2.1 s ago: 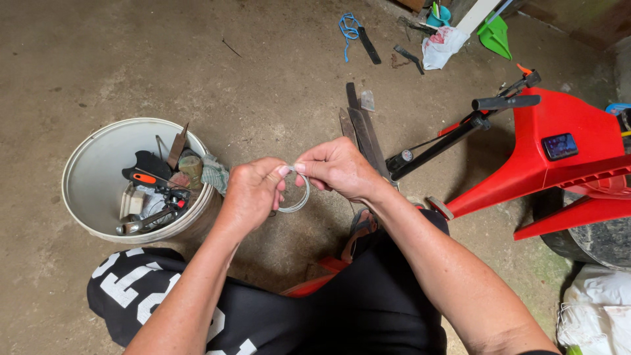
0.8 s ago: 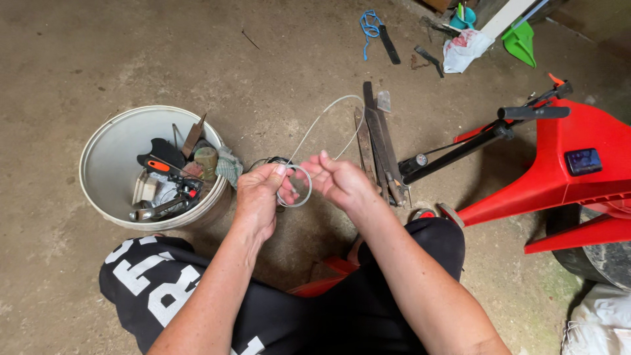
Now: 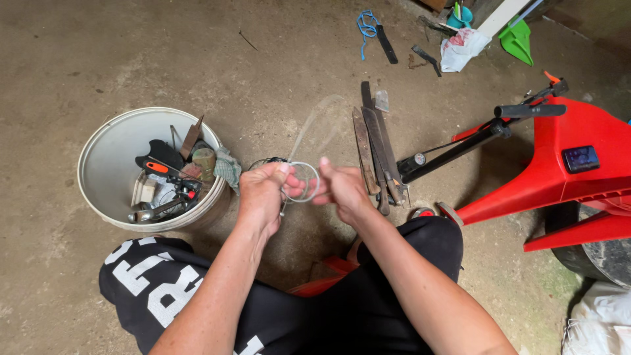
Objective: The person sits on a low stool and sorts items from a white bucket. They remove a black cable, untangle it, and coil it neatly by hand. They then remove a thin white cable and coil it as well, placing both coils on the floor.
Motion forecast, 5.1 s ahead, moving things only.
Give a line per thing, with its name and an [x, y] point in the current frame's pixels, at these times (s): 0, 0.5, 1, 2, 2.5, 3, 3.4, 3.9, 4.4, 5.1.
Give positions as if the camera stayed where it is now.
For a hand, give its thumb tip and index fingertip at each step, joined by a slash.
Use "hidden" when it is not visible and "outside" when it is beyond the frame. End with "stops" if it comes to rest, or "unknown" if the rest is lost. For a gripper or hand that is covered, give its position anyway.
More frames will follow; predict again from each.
thin white cable: [301, 181] [300, 161] [237, 178] [281, 166] [299, 180] [306, 180] [290, 173] [296, 162] [294, 164] [298, 160]
left hand: [286, 164]/[294, 170] [279, 156]/[287, 159] [220, 163]/[229, 167] [260, 149]/[272, 153] [284, 164]/[292, 173] [294, 166]/[302, 170] [275, 156]/[284, 161] [285, 155]/[289, 159] [275, 151]/[284, 157] [276, 154]/[286, 156]
right hand: [322, 159]/[312, 172] [291, 196]/[284, 180] [492, 119]/[479, 119] [320, 181]/[310, 177] [301, 192]/[298, 185] [302, 187]/[297, 181] [306, 184]/[304, 165] [288, 175]/[291, 180] [310, 173]/[311, 163] [306, 199]/[300, 195]

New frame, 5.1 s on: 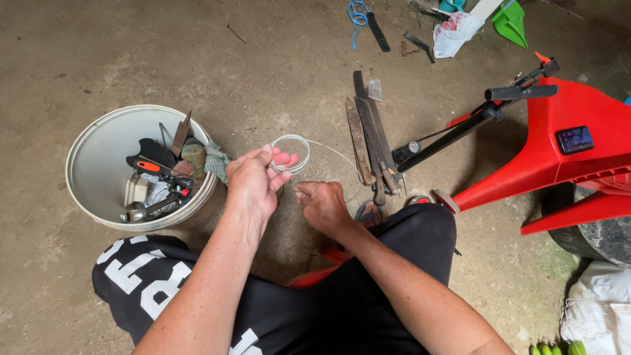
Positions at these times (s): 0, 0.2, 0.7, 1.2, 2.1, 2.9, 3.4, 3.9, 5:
thin white cable: [290, 154] [285, 157] [279, 158] [290, 171] [285, 183] [280, 155] [312, 187] [318, 191] [299, 201]
left hand: [267, 148]/[277, 150] [266, 150]/[276, 152] [264, 146]/[273, 155] [279, 159]/[282, 163] [273, 173]/[281, 175] [264, 160]/[273, 155] [296, 175]/[308, 176] [305, 180]/[318, 176] [283, 195]/[288, 194]
right hand: [299, 193]/[292, 189] [299, 190]/[294, 186] [298, 181]/[300, 164] [326, 119]/[319, 120] [403, 74]/[391, 59] [329, 192]/[322, 187] [312, 179]/[306, 176] [322, 179]/[318, 162] [328, 143]/[323, 138]

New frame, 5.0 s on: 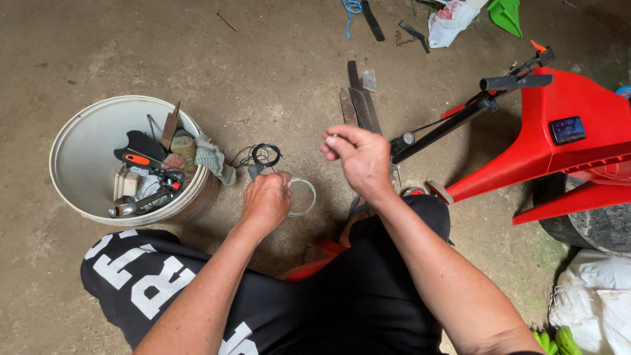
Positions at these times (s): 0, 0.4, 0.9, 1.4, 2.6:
thin white cable: [300, 196] [292, 199] [285, 192] [292, 195] [287, 164]
left hand: [284, 191]/[289, 189] [269, 195]/[284, 185] [265, 191]/[281, 173] [279, 187]/[287, 175] [273, 152]/[279, 151]
right hand: [330, 138]/[325, 133] [360, 111]/[355, 100] [397, 92]/[391, 78] [426, 94]/[420, 82] [343, 167]/[344, 157]

